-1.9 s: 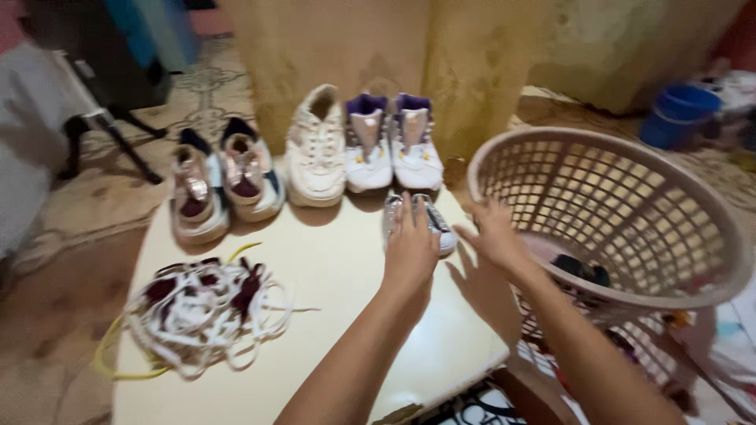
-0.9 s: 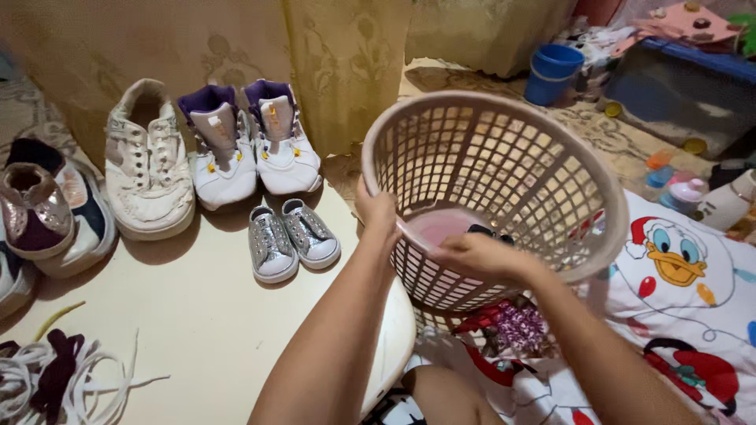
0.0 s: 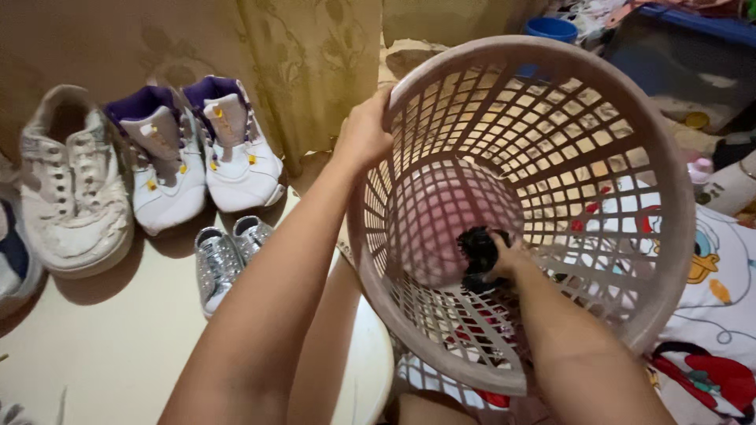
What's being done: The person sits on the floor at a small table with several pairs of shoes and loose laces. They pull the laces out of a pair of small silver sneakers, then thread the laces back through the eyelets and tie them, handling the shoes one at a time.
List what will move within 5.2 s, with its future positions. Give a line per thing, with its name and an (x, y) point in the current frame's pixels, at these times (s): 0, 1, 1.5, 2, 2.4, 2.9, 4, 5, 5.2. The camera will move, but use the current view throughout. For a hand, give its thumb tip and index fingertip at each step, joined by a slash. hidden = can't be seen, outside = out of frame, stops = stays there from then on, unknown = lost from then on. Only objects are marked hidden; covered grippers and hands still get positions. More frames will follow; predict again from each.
pink plastic laundry basket: (514, 213) (501, 212) (500, 211) (473, 185) (458, 186) (439, 185) (355, 208) stops
small black fringed shoe: (477, 246) (466, 268) (458, 275) (455, 172) (442, 168) (408, 154) (86, 285) (86, 271) (94, 270)
small black fringed shoe: (482, 279) (477, 284) (472, 293) (469, 198) (460, 200) (415, 190) (98, 307) (46, 348) (46, 348)
left hand: (380, 129)/(391, 88) (366, 125)/(369, 77) (352, 131)/(355, 88) (332, 136)/(324, 111) (325, 146)/(314, 126) (341, 134)/(334, 108) (115, 269)/(98, 251) (122, 269)/(89, 260) (131, 269)/(83, 261)
right hand: (479, 281)/(489, 224) (476, 293)/(472, 251) (469, 290)/(455, 272) (472, 192)/(469, 172) (460, 192)/(456, 165) (420, 174)/(424, 133) (136, 275)/(128, 268) (145, 269)/(145, 265) (144, 266)/(149, 265)

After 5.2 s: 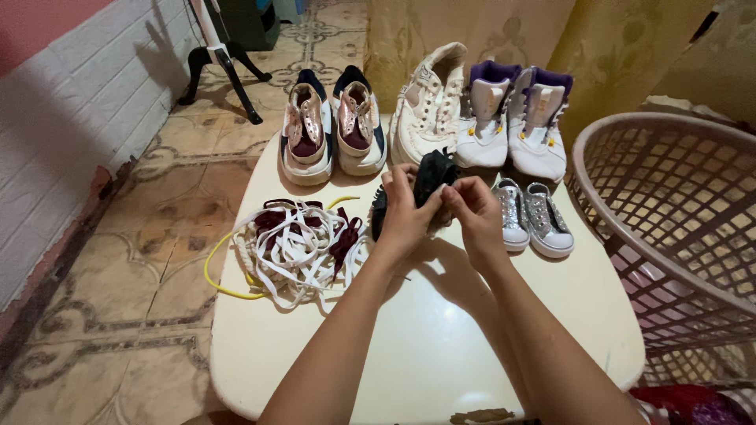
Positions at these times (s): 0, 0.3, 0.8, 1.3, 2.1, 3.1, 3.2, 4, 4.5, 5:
small black fringed shoe: (435, 177) (413, 173) (402, 167) (401, 165) (418, 177) (418, 176) (405, 172) (320, 160) (284, 153) (327, 152)
brown fur pom-pom: (439, 217) (423, 210) (416, 208) (424, 202) (444, 205) hidden hidden (498, 212) (447, 212) (399, 211)
left hand: (443, 188)/(412, 169) (419, 179)/(395, 160) (408, 176)/(390, 149) (407, 165)/(390, 149) (433, 181)/(408, 158) (426, 177)/(401, 154) (413, 173)/(391, 156) (306, 151)/(295, 166) (268, 141)/(268, 135) (354, 144)/(331, 120)
right hand: (451, 191)/(450, 192) (504, 173)/(501, 179) (458, 189)/(468, 173) (448, 198)/(450, 201) (435, 212)/(442, 203) (441, 215)/(445, 204) (447, 214)/(450, 204) (502, 190)/(495, 184) (361, 202)/(351, 192) (367, 189)/(363, 168)

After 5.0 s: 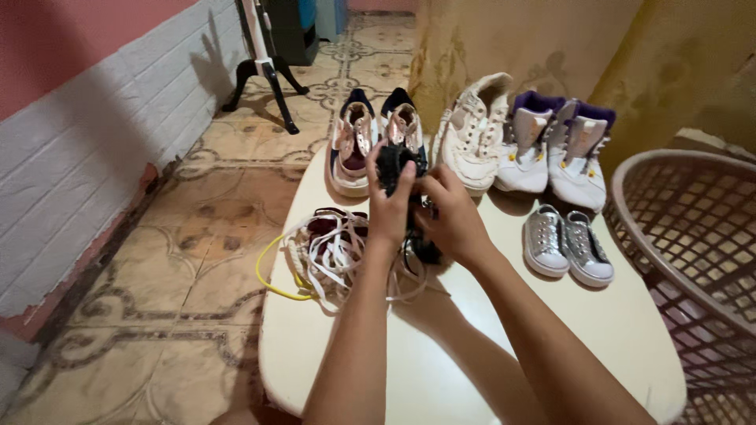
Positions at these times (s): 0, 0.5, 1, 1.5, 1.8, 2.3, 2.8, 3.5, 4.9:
small black fringed shoe: (399, 175) (483, 200) (475, 201) (521, 225) (526, 224) (510, 219) stops
small black fringed shoe: (425, 246) (425, 246) (425, 246) (425, 246) (425, 246) (441, 221) (445, 208) (433, 191) (385, 189)
brown fur pom-pom: (439, 232) (394, 228) stops
brown fur pom-pom: (448, 253) (448, 253) (448, 253) (448, 253) (448, 253) (441, 246) (459, 236) (444, 225) (535, 225)
left hand: (408, 165)/(385, 142) (467, 175)/(455, 165) (443, 181)/(448, 182) (498, 217)/(483, 210) (488, 215)/(479, 191) (426, 217)/(417, 198) (445, 195)/(446, 197) (433, 182)/(423, 173) (361, 168)/(364, 161)
right hand: (414, 209)/(413, 188) (494, 212)/(494, 222) (611, 204)/(606, 220) (538, 233)/(539, 227) (519, 217)/(522, 209) (440, 235)/(439, 232) (468, 226)/(460, 218) (465, 217)/(471, 201) (537, 211)/(537, 198)

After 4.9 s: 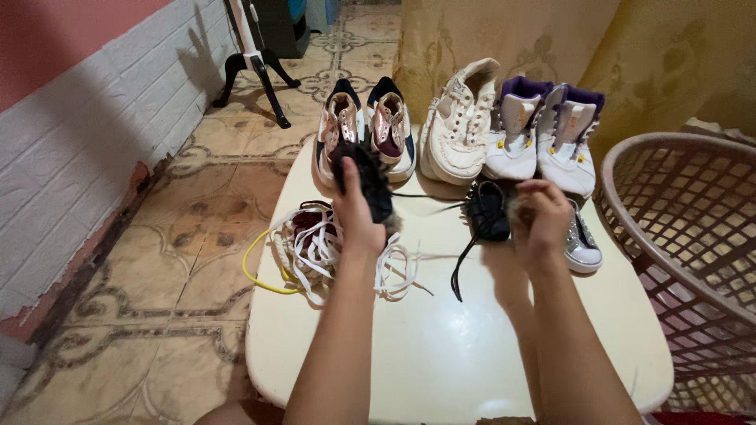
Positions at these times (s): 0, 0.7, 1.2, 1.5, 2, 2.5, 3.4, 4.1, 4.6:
small black fringed shoe: (364, 181) (374, 178) (404, 177) (387, 179) (438, 194) (465, 210) (461, 200) stops
brown fur pom-pom: (521, 213) (407, 233) stops
left hand: (345, 160)/(349, 152) (359, 157)/(376, 152) (418, 175)/(406, 168) (392, 167)/(381, 161) (431, 177)/(419, 181) (459, 223)/(438, 190) (397, 211)/(396, 204) (450, 198)/(443, 174) (426, 183)/(431, 176)
right hand: (525, 199)/(524, 185) (425, 212)/(430, 186) (428, 227)/(434, 226) (442, 229)/(434, 214) (517, 186)/(506, 195) (491, 207)/(489, 196) (424, 231)/(424, 212) (446, 219)/(447, 202) (469, 205)/(463, 203)

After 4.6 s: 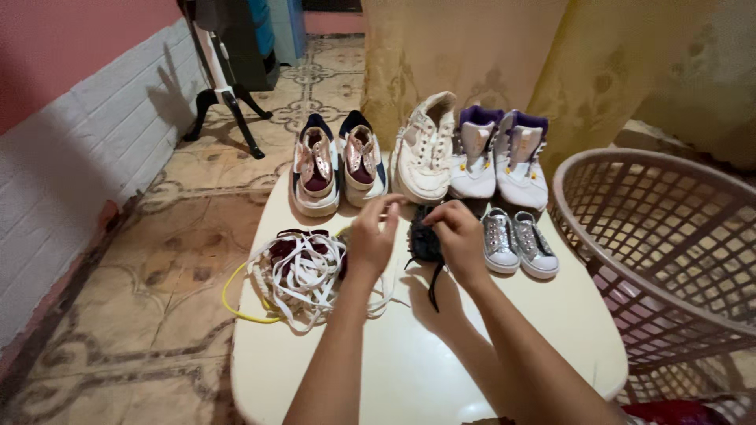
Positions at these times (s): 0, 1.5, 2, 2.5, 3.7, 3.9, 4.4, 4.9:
small black fringed shoe: hidden (490, 235) (528, 239) (539, 241) stops
small black fringed shoe: (425, 236) (458, 235) (506, 243) (515, 254) stops
small silver sneaker: (534, 244) (558, 274) (590, 253) (467, 265) (457, 257) stops
small silver sneaker: (499, 241) (530, 245) (564, 226) (430, 257) (424, 257) stops
white shoelace: hidden hidden hidden hidden (481, 178) (515, 176) (565, 176) (499, 267)
left hand: (396, 207)/(400, 200) (493, 267)/(486, 234) (527, 247)/(521, 218) (397, 281)/(392, 259) (376, 199)/(375, 211) (364, 201)/(365, 216) (325, 172)/(333, 183) (345, 202)/(338, 196)
right hand: (438, 224)/(431, 222) (543, 222)/(555, 233) (584, 199)/(597, 215) (424, 230)/(438, 230) (591, 152)/(589, 172) (662, 160)/(653, 176) (674, 165)/(666, 172) (617, 173)/(605, 170)

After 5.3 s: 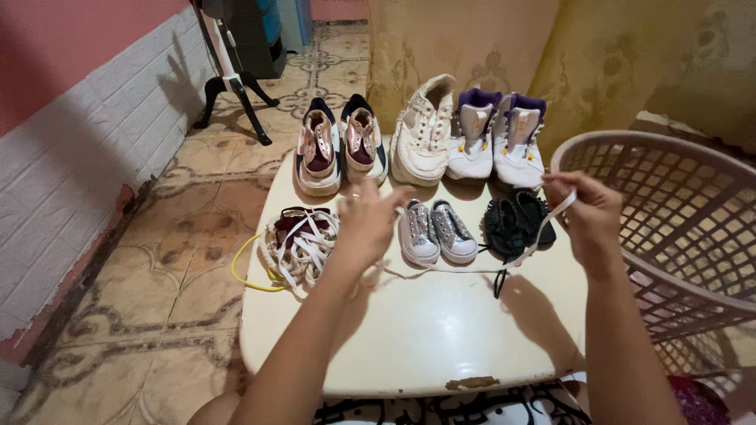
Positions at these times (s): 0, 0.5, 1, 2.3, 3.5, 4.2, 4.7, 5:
small silver sneaker: (454, 233) (454, 233) (454, 233) (454, 233) (437, 219) stops
white shoelace: (478, 270) (475, 269) (479, 270) (467, 277) (445, 275) (449, 274) stops
left hand: (392, 210)/(408, 193) (447, 215)/(456, 209) (435, 242)/(441, 231) (438, 237)/(435, 239) (418, 222)/(418, 226) (422, 218)/(423, 217) (422, 221)/(423, 210) (430, 218)/(428, 209)
right hand: (555, 182)/(548, 178) (504, 208)/(497, 202) (490, 256)/(476, 236) (478, 229)/(476, 222) (450, 216)/(451, 211) stops

